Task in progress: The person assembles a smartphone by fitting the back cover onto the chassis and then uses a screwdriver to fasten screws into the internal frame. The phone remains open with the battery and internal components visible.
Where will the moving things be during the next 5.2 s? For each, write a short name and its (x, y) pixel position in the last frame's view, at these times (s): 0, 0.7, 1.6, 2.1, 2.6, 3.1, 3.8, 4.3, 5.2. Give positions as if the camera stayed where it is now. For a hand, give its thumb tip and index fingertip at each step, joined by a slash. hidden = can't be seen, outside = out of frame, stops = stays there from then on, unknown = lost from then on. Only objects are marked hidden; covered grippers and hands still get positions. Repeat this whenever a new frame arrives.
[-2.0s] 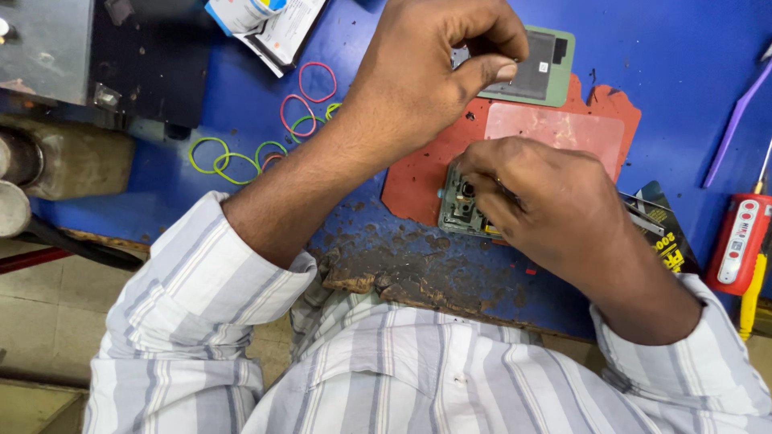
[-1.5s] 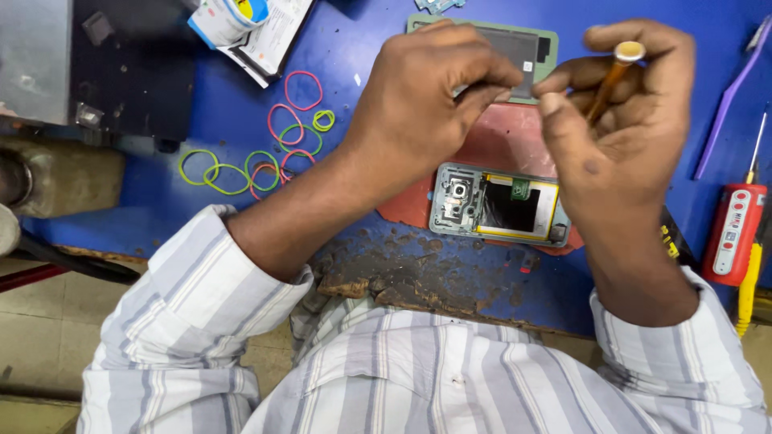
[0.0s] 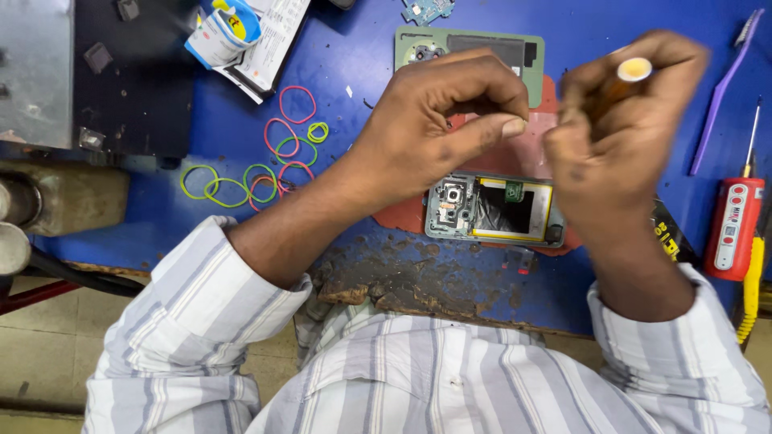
gold precision screwdriver: (618, 87) (600, 148) (543, 162) (673, 92) (724, 137) (629, 170) (610, 175) (597, 178) (459, 235)
left hand: (513, 130)/(510, 121) (505, 142)/(513, 128) (510, 171)/(515, 153) (508, 148)/(511, 142) (504, 148)/(506, 142) (502, 151)/(504, 142) (495, 151)/(498, 144) (490, 132)/(494, 140) (487, 53)/(494, 88)
right hand: (576, 124)/(621, 86) (535, 139)/(535, 140) (524, 157)/(539, 155) (685, 115)/(673, 115) (674, 121)/(706, 124) (607, 168)/(686, 159) (584, 168)/(645, 171) (563, 180)/(620, 169) (465, 262)/(475, 254)

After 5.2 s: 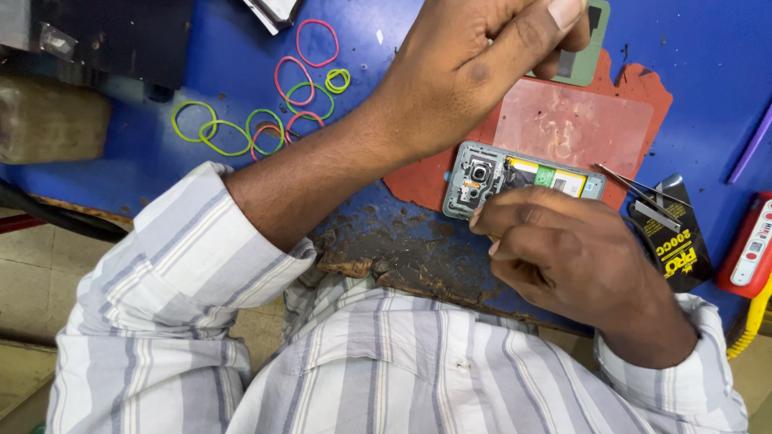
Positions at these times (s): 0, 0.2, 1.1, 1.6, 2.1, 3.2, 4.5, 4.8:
gold precision screwdriver: (485, 217) (487, 225) (483, 218) (477, 217) (474, 219) hidden (679, 96) (665, 108)
left hand: (570, 1)/(560, 50) (568, 5)/(557, 53) outside/(565, 14) outside/(530, 14) outside/(517, 13) outside (549, 102)/(551, 85) (541, 105)/(541, 88)
right hand: (485, 247)/(504, 241) (479, 238)/(505, 225) (467, 230)/(495, 212) (458, 231)/(489, 214) (464, 225)/(488, 212) (611, 26)/(647, 4) (648, 97)/(736, 87) (637, 117)/(714, 109)

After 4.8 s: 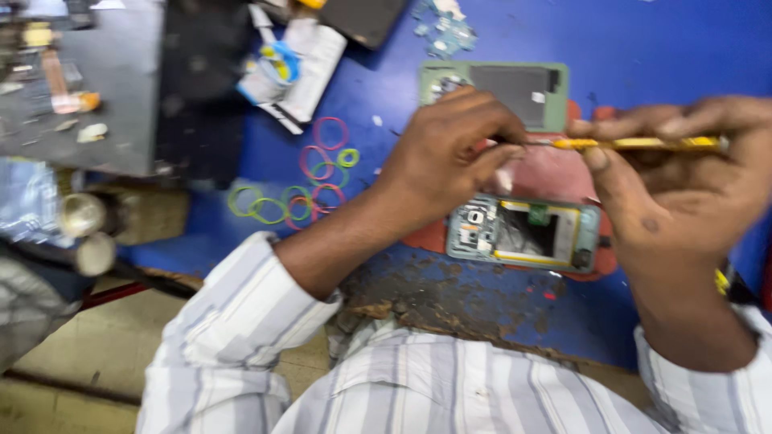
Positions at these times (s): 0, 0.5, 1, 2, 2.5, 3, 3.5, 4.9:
gold precision screwdriver: (627, 143) (620, 153) (577, 210) (486, 227) hidden hidden hidden (592, 101)
left hand: (519, 154)/(513, 141) (524, 153)/(514, 140) (498, 105)/(516, 82) (476, 78)/(498, 82) (470, 76)/(495, 76) (472, 77)/(499, 75) (480, 79)/(504, 78) (486, 91)/(499, 75)
right hand: (606, 153)/(669, 139) (598, 160)/(646, 158) (555, 218)/(605, 194) (492, 248)/(502, 240) (474, 241)/(477, 228) (468, 242)/(476, 228) (476, 237)/(479, 219) (574, 110)/(622, 87)

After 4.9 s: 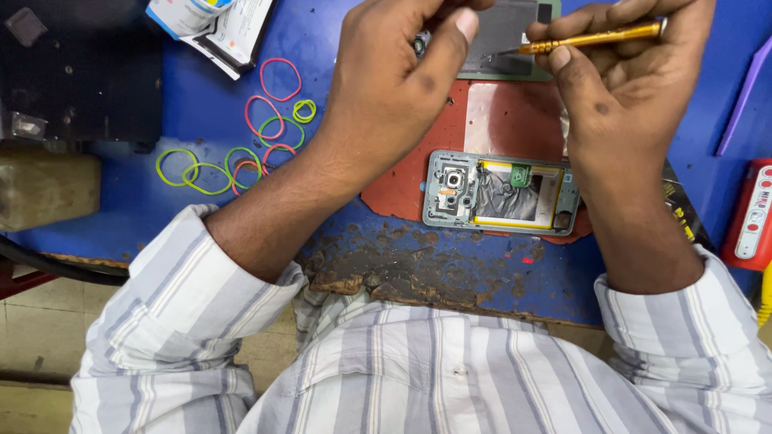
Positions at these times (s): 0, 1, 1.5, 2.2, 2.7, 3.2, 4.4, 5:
gold precision screwdriver: (585, 40) (616, 87) (619, 91) (619, 74) (614, 108) (659, 110) (487, 196) (510, 193)
left hand: (470, 22)/(484, 2) (494, 94)/(496, 85) (499, 102)/(496, 90) (505, 104)/(508, 88) (492, 98)/(494, 91) (490, 90)/(483, 72) (495, 78)/(482, 58) (497, 87)/(481, 69)
right hand: (564, 52)/(622, 22) (590, 98)/(670, 89) (588, 100)/(671, 96) (605, 75)/(684, 41) (580, 96)/(678, 92) (589, 132)/(660, 106) (486, 216)/(498, 204) (494, 208)/(513, 203)

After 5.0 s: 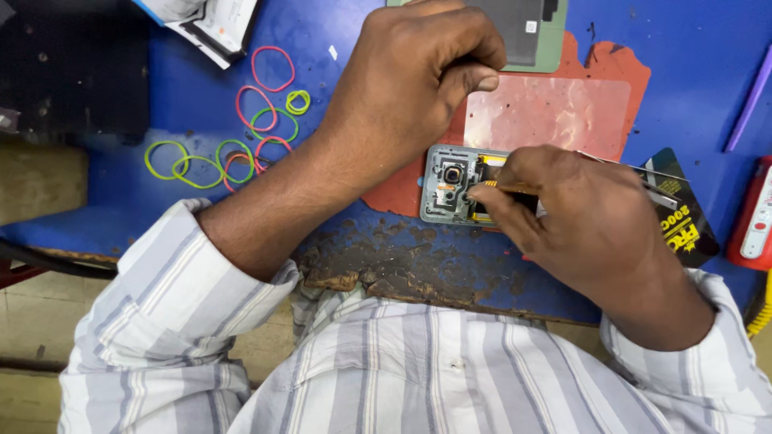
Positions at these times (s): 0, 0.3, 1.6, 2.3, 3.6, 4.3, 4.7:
gold precision screwdriver: (509, 188) (496, 189) (609, 144) (739, 162) (650, 191) (636, 177) (642, 167)
left hand: (497, 78)/(481, 59) (497, 82)/(486, 61) (507, 138)/(476, 109) (512, 221)/(549, 104) (458, 238)/(517, 149) (482, 230)/(519, 147) (475, 43)/(482, 40)
right hand: (492, 204)/(512, 198) (481, 207)/(495, 193) (553, 137)/(650, 139) (672, 153)/(767, 125) (623, 185)/(675, 183) (603, 172)/(658, 162) (600, 168)/(646, 152)

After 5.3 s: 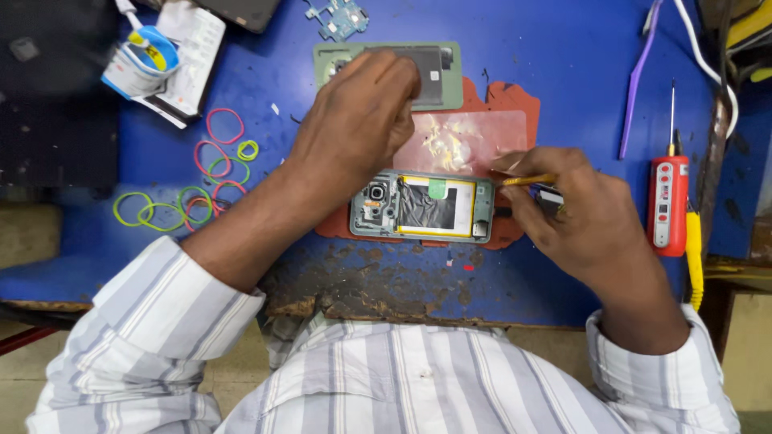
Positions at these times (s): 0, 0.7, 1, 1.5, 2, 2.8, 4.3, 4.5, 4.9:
gold precision screwdriver: (528, 180) (534, 184) (531, 190) (572, 207) (529, 213) (522, 213) (501, 253) (500, 252) (494, 249)
left hand: (402, 114)/(405, 100) (441, 187)/(455, 169) (451, 187)/(457, 171) (448, 198)/(447, 160) (449, 203)/(450, 162) (441, 198)/(448, 166) (436, 253)/(479, 176) (434, 248)/(480, 175) (434, 244)/(473, 183)
right hand: (506, 184)/(528, 165) (509, 189)/(537, 176) (501, 190)/(530, 171) (538, 198)/(605, 189) (506, 210)/(561, 198) (490, 207)/(548, 202) (492, 258)/(525, 250) (493, 263)/(520, 255) (487, 257)/(522, 255)

